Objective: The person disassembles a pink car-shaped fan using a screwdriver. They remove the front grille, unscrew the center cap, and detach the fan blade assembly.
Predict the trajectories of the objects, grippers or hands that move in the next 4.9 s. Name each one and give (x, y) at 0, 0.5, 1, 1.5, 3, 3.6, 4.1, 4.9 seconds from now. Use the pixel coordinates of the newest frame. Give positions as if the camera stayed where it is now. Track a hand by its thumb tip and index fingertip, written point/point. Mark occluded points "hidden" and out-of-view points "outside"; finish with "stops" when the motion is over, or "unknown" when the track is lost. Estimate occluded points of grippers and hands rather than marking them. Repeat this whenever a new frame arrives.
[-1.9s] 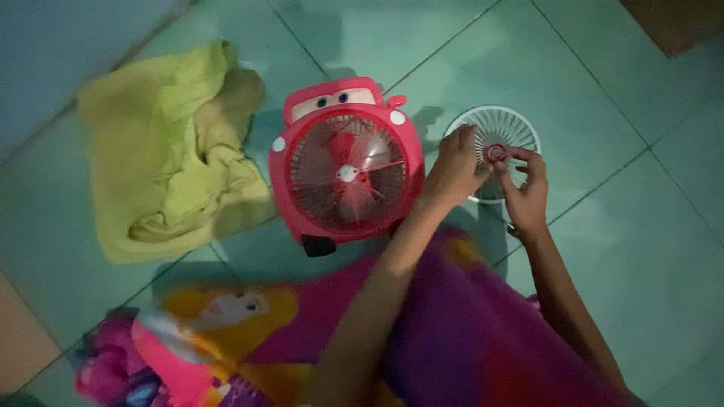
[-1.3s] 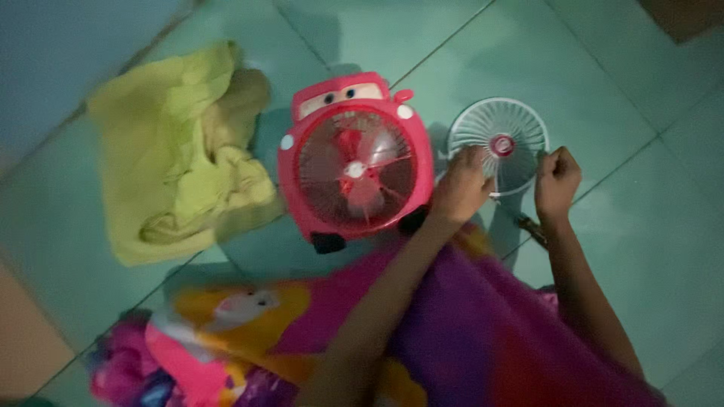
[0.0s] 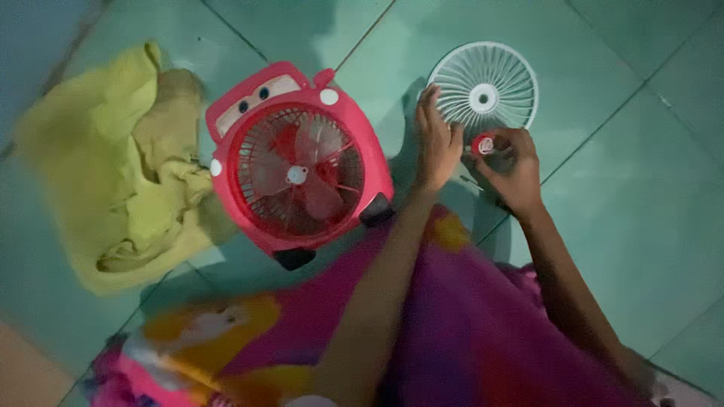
small red center cap: (484, 146) (437, 162) (435, 154) (426, 147) (423, 142) hidden hidden (420, 160)
small white plastic ring: (483, 98) (483, 98) (481, 104) (482, 104) (437, 157) hidden hidden (448, 149)
left hand: (459, 122)/(436, 86) (437, 171)/(433, 148) (443, 163)/(434, 141) (434, 160)/(412, 129) (425, 165)/(411, 143) (459, 152)/(475, 129) (421, 137)/(440, 104) (307, 176)/(327, 181)
right hand: (477, 161)/(491, 135) (466, 147)/(476, 120) (478, 110)/(493, 97) (471, 118)/(496, 103) (442, 170)/(451, 143) (485, 125)/(443, 121) (435, 136)/(431, 85) (506, 209)/(514, 197)

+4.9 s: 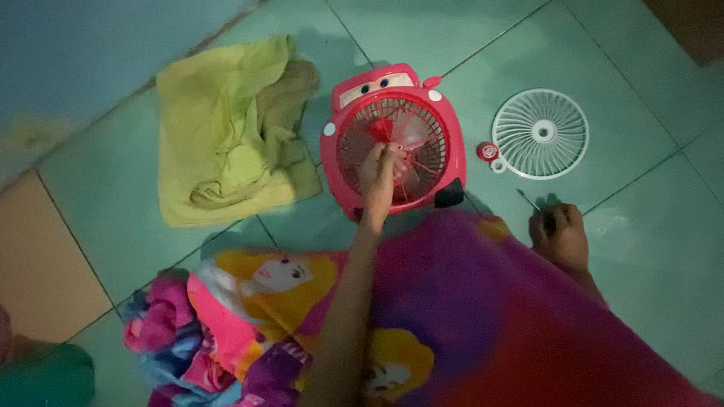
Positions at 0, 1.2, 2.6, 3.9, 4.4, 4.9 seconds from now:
pink car-shaped fan: (393, 146) (376, 137) (376, 135) (378, 137) stops
black and yellow screwdriver: (543, 215) (454, 122) (430, 116) (404, 118) (385, 118) (380, 110)
left hand: (391, 147)/(400, 158) (382, 158)/(366, 139) (382, 156)/(372, 151) (360, 154)/(357, 147) (335, 165)/(308, 150) (334, 162)/(315, 148)
right hand: (537, 224)/(545, 215) (462, 136)/(463, 121) (422, 122)/(440, 109) (412, 139)/(422, 105) (398, 109)/(423, 89) (379, 125)/(395, 89)

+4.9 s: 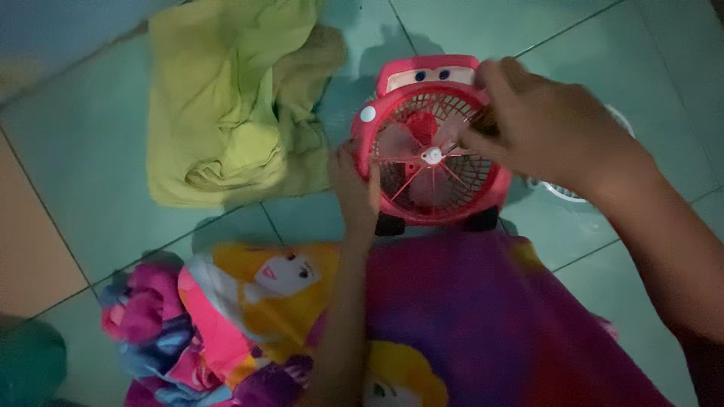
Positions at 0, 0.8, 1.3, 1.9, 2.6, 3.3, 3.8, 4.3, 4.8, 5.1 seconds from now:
pink car-shaped fan: (431, 146) (443, 153) (448, 151) (446, 151) stops
black and yellow screwdriver: (481, 125) (490, 125) (499, 139) (494, 145) (501, 149) (501, 145) (501, 150) (502, 146) (493, 151) (483, 156)
left hand: (373, 159)/(355, 140) (387, 161)/(370, 132) (388, 163)/(360, 147) (387, 165)/(363, 142) (385, 164)/(363, 144) (385, 162)/(359, 146) (387, 163)/(372, 144) (385, 164)/(364, 145) stops
right hand: (462, 138)/(487, 96) (481, 114)/(506, 76) (495, 125)/(499, 120) (493, 142)/(500, 141) (490, 149)/(512, 138) (494, 144)/(508, 128) (484, 158)/(502, 139) (484, 156)/(502, 134) (496, 171)/(496, 141) (465, 172)/(477, 155)

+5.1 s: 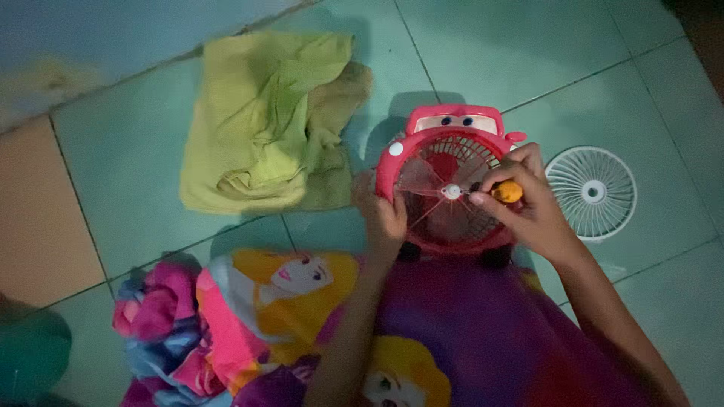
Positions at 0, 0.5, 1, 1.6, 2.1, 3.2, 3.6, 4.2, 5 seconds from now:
black and yellow screwdriver: (490, 190) (508, 182) (498, 183) (506, 175) (497, 180) (495, 189) (496, 178) (499, 179) (497, 188)
right hand: (473, 203)/(485, 188) (509, 186)/(518, 168) (509, 190)/(506, 173) (524, 192)/(518, 162) (502, 182)/(507, 161) (500, 188)/(500, 177) (503, 185)/(503, 164) (505, 184)/(508, 162) (511, 185)/(506, 177)

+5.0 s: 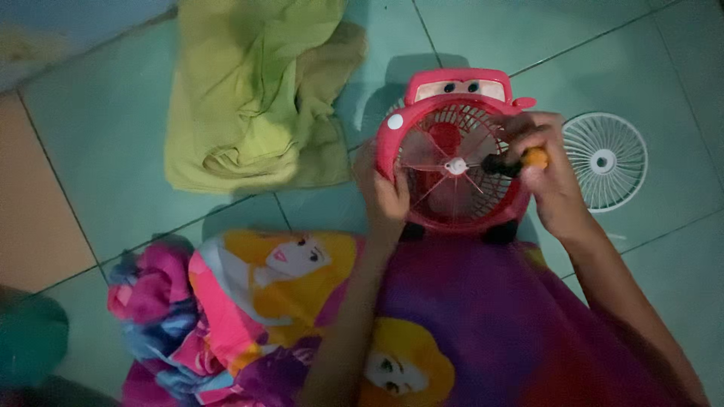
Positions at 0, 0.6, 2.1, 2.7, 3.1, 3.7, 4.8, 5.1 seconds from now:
right hand: (522, 161)/(516, 152) (527, 154)/(517, 135) (511, 178)/(505, 145) (520, 158)/(523, 124) (505, 150)/(514, 140) (515, 159)/(514, 158) (502, 153)/(502, 143) (502, 162)/(514, 126)

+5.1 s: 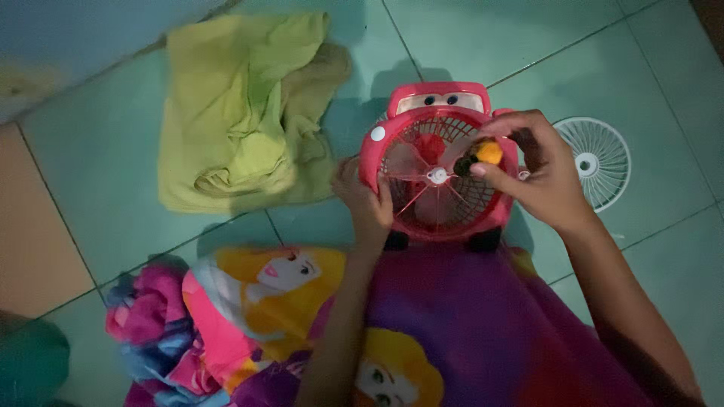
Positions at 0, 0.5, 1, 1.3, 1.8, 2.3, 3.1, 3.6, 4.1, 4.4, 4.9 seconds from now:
black and yellow screwdriver: (474, 161) (479, 168) (476, 162) (481, 171) (474, 165) (481, 163) (478, 178) (484, 172) (474, 177) (484, 165) (474, 161)
left hand: (382, 178)/(359, 160) (379, 175)/(349, 162) (377, 176)/(344, 159) (378, 178)/(348, 160) (377, 178)/(359, 157) (376, 178)/(356, 157) (373, 173)/(345, 157) (375, 176)/(348, 158) (375, 174)/(345, 158) (377, 175)/(355, 155) (374, 174)/(347, 158)
right hand: (479, 168)/(487, 133) (467, 182)/(480, 158) (499, 182)/(485, 142) (484, 183)/(489, 169) (486, 173)/(495, 146) (490, 158)/(489, 144) (479, 191)/(499, 158) (492, 176)/(494, 173) (478, 187)/(497, 159) (496, 162)/(489, 157) (490, 169)/(490, 142)

